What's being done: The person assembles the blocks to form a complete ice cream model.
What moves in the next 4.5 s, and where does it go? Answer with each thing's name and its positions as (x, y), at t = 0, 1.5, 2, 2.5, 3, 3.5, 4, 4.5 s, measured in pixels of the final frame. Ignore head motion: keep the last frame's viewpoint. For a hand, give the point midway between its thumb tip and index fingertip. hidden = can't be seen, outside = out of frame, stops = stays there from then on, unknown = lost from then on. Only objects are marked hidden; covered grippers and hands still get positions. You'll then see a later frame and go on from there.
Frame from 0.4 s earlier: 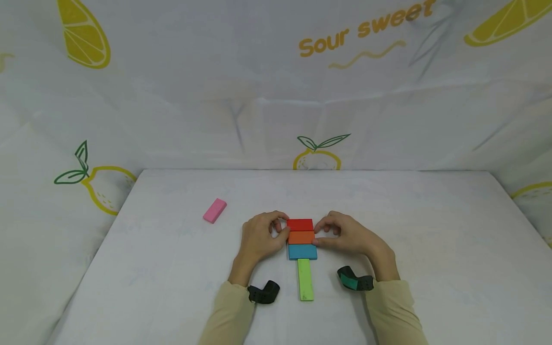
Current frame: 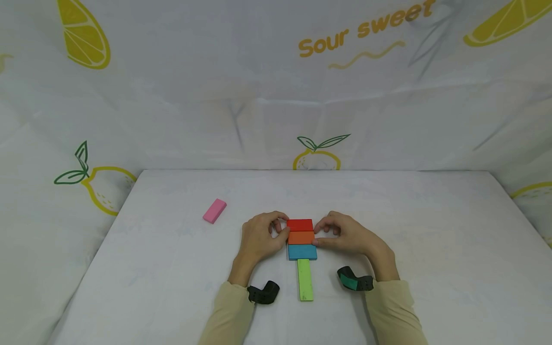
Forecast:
left hand: (294, 225) (280, 214) (253, 206) (225, 206) (214, 209) (214, 211) (216, 212) (219, 212)

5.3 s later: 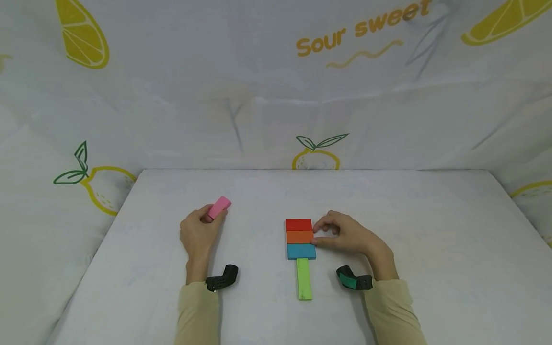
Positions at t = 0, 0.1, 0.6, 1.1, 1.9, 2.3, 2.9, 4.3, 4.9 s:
pink rectangular block: (218, 208) (219, 208) (225, 205) (240, 205) (267, 210) (274, 212) (276, 213) stops
left hand: (223, 210) (224, 209) (231, 208) (246, 208) (273, 212) (279, 213) (282, 214) (271, 215) (274, 214)

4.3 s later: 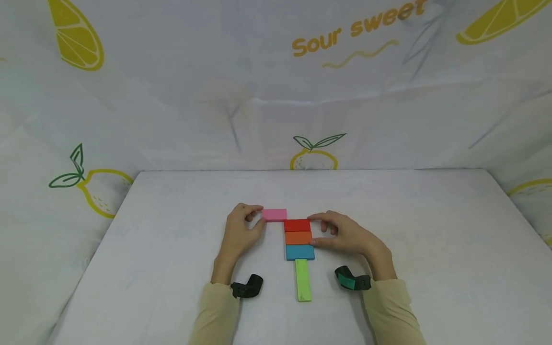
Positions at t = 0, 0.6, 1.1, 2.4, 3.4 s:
pink rectangular block: (274, 215) (278, 215) (284, 214) (295, 213) hidden
left hand: (269, 216) (272, 215) (279, 214) (288, 214) unknown

